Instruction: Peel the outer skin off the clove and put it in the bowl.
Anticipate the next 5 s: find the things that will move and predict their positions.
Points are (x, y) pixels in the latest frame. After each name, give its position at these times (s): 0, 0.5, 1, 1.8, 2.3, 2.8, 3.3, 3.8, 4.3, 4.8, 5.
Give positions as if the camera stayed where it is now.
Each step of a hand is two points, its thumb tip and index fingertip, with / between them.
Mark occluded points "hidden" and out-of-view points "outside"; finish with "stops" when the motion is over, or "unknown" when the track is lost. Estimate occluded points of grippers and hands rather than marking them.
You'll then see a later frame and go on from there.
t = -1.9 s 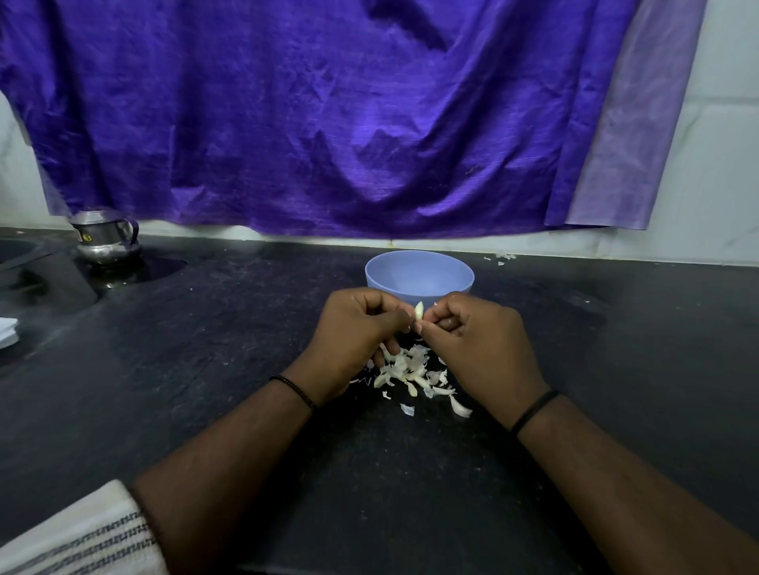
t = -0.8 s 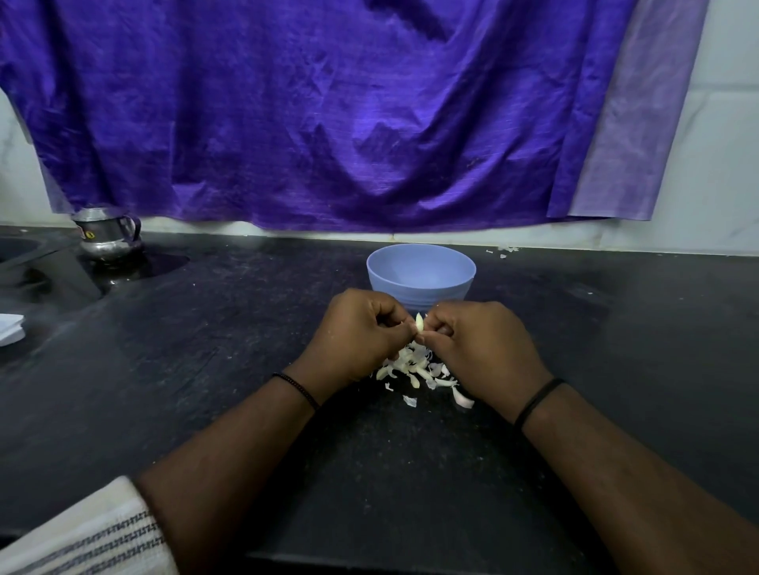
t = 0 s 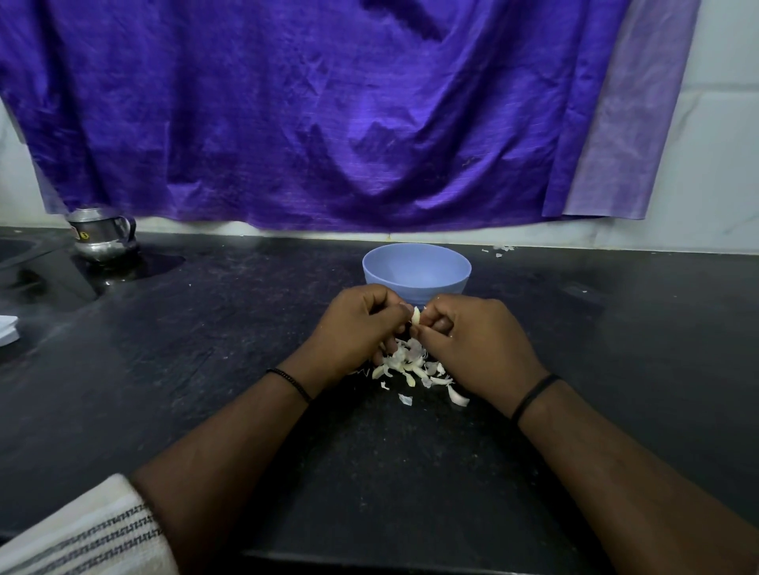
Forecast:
small pale garlic clove: (415, 317) (413, 320) (411, 315) (429, 299) hidden hidden hidden hidden hidden hidden hidden
slender garlic clove: (420, 372) (420, 372) (420, 372) (420, 372) (420, 372) (420, 372) (420, 372) (420, 372) (421, 372) (423, 327) (426, 307)
left hand: (404, 309)/(403, 321) (404, 318)/(406, 327) (403, 313)/(406, 323) (387, 307)/(388, 314) (388, 305)/(388, 314) (397, 303)/(378, 319) (373, 312)/(390, 306) (393, 307)/(390, 319) (393, 307)/(391, 320) (404, 290)/(391, 314) (409, 285)/(400, 316)
right hand: (415, 329)/(423, 329) (414, 329)/(421, 331) (412, 332)/(414, 331) (435, 286)/(428, 306) (413, 246)/(420, 249) (441, 261)/(455, 290) (414, 349)/(407, 347) (413, 375)/(412, 364) (424, 383)/(410, 366) (414, 310)/(424, 329) (424, 285)/(434, 312)

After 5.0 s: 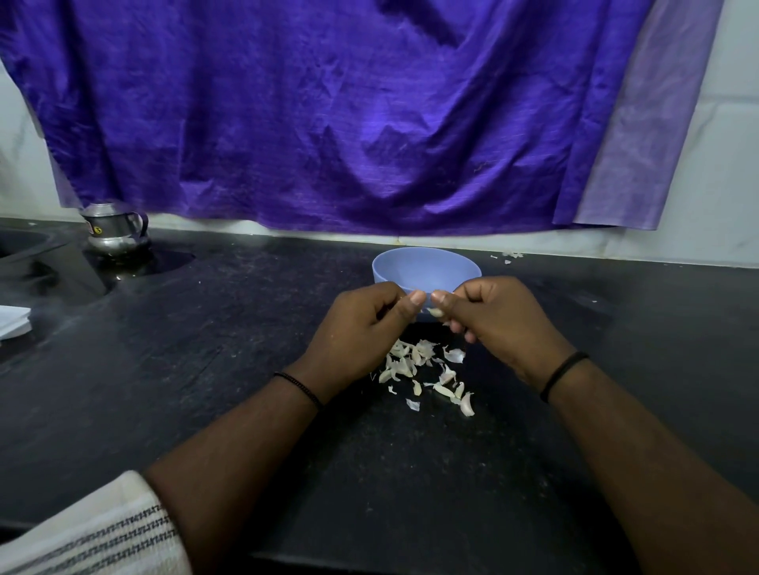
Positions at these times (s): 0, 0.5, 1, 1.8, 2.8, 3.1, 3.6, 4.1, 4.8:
slender garlic clove: (435, 312) (428, 317) (422, 319) (423, 320) (419, 328) (421, 317) (422, 320) (421, 325) (419, 304)
left hand: (420, 290)/(409, 321) (421, 316)/(418, 323) (416, 319)/(413, 328) (411, 317)/(417, 322) (414, 327)/(399, 344) (405, 315)/(417, 319) (409, 317)/(413, 323) (407, 320)/(414, 330) (401, 301)/(404, 316)
right hand: (434, 290)/(443, 318) (428, 297)/(438, 315) (424, 302)/(431, 321) (425, 313)/(421, 323) (423, 337)/(413, 345) (416, 321)/(414, 324) (419, 327)/(417, 331) (417, 330)/(413, 335) (421, 308)/(412, 303)

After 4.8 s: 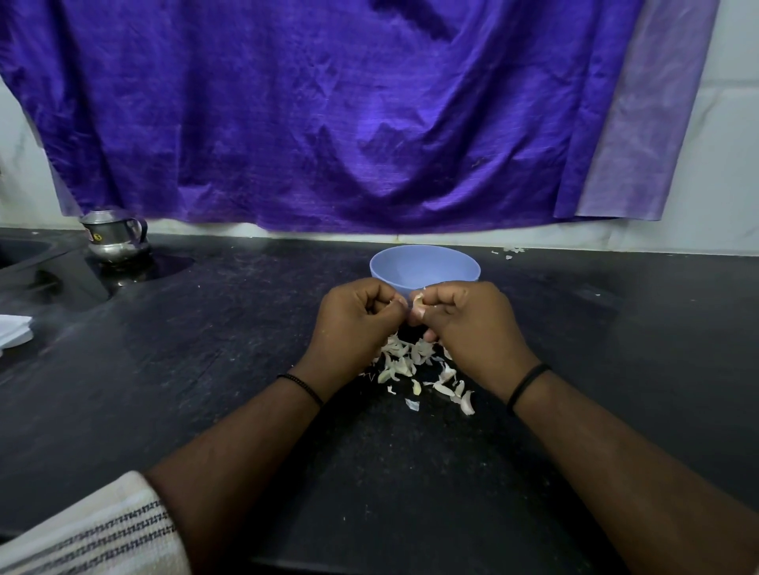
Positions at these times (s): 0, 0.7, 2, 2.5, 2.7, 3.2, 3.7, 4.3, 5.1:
slender garlic clove: (417, 302) (418, 293) (413, 292) (411, 295) (411, 299) (410, 294) (407, 285) (424, 276) (417, 285)
left hand: (398, 300)/(402, 315) (408, 302)/(409, 290) (406, 292)/(399, 289) (403, 296)/(400, 289) (402, 298)/(400, 295) (398, 293)/(399, 292) (396, 283)/(396, 281) (400, 287)/(403, 289) (397, 285)/(401, 287)
right hand: (418, 306)/(410, 301) (431, 290)/(416, 289) (417, 291)/(408, 296) (414, 292)/(405, 299) (412, 293)/(402, 301) (413, 291)/(404, 298) (411, 293)/(406, 288) (431, 281)/(426, 277) (426, 289)/(415, 284)

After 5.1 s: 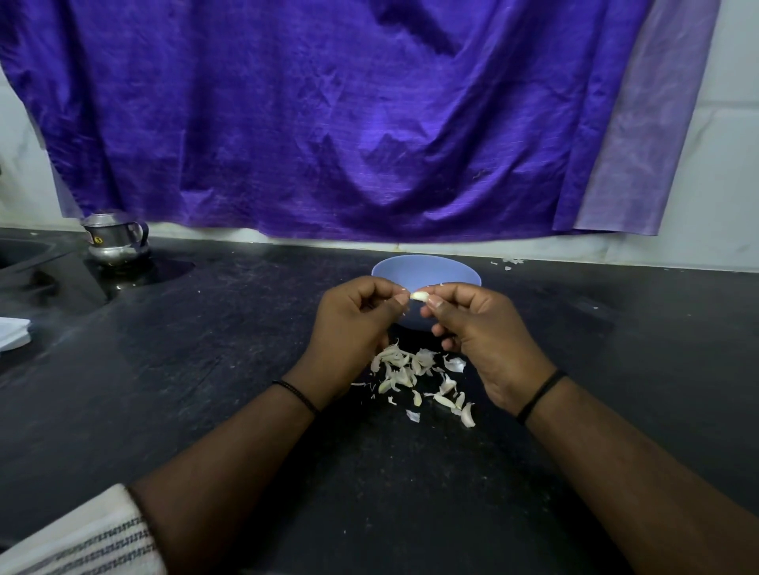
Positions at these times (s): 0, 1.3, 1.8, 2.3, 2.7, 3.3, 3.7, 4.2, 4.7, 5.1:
slender garlic clove: (420, 296) (412, 304) (412, 312) (412, 307) (416, 303) (420, 303) (418, 305) (417, 309) (419, 314) (417, 318)
left hand: (400, 296)/(403, 298) (403, 308)/(402, 321) (404, 312)/(409, 321) (405, 312)/(409, 325) (402, 310)/(407, 322) (405, 301)/(402, 314) (411, 309)/(412, 313) (406, 313)/(407, 323) (408, 302)/(410, 299) (406, 308)/(406, 317)
right hand: (429, 300)/(418, 295) (422, 304)/(411, 299) (414, 315)/(412, 309) (411, 311)/(414, 305) (426, 299)/(425, 294) (427, 298)/(424, 292) (424, 300)/(424, 297) (424, 305)/(421, 302) (418, 305)/(422, 306) (415, 312)/(417, 311)

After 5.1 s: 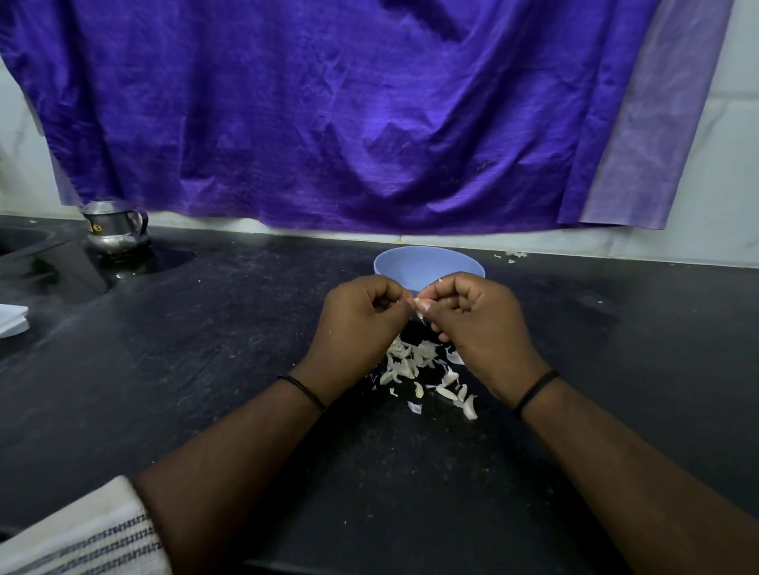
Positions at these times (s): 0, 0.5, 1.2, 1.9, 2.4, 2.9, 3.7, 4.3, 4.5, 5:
slender garlic clove: (420, 309) (418, 317) (417, 311) (419, 305) (429, 289) (432, 285) (416, 297) (415, 298) (413, 303) (415, 310)
left hand: (408, 299)/(409, 308) (406, 311)/(407, 317) (404, 307)/(405, 316) (403, 308)/(403, 316) (403, 306)/(403, 318) (418, 286)/(414, 322) (411, 302)/(409, 307) (401, 305)/(413, 316) (404, 306)/(399, 328) (411, 309)/(403, 334)
right hand: (418, 303)/(420, 302) (415, 309)/(417, 310) (418, 305)/(419, 304) (423, 298)/(414, 293) (437, 287)/(431, 277) (441, 281)/(437, 273) (425, 293)/(421, 296) (425, 299)/(419, 298) (423, 299)/(417, 302) (421, 300)/(426, 324)

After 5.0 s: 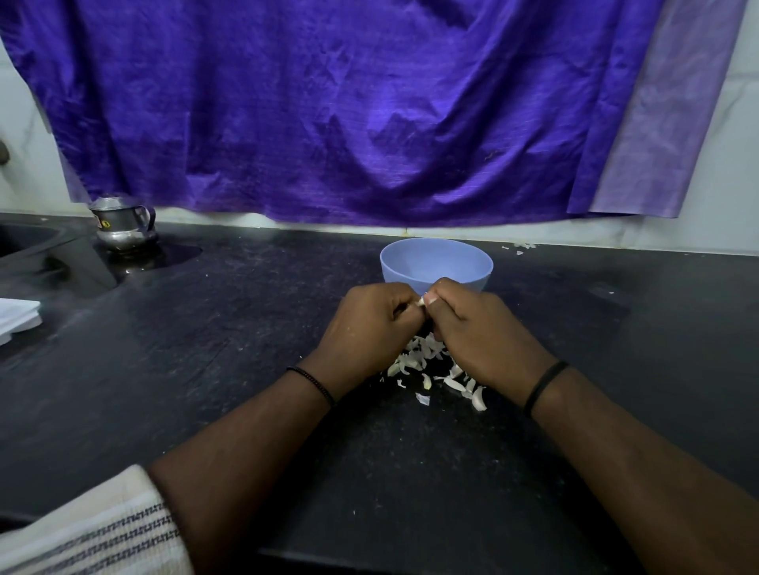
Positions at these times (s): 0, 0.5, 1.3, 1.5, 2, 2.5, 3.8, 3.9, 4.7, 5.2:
slender garlic clove: (422, 301) (430, 307) (435, 298) (437, 297) (434, 293) (433, 293) (425, 288) (422, 284) (432, 296) (428, 305)
left hand: (418, 300)/(410, 326) (424, 305)/(413, 333) (418, 302)/(431, 320) (425, 309)/(420, 325) (433, 300)/(436, 299) (426, 294)/(432, 297) (411, 286)/(417, 289) (408, 282)/(418, 281) (422, 297)/(429, 302) (423, 304)/(425, 316)
right hand: (428, 291)/(433, 315) (433, 277)/(426, 320) (437, 270)/(449, 321) (435, 274)/(452, 318) (436, 265)/(449, 316) (436, 272)/(445, 313) (430, 282)/(425, 309) (427, 288)/(421, 305) (438, 279)/(433, 311) (428, 289)/(432, 318)

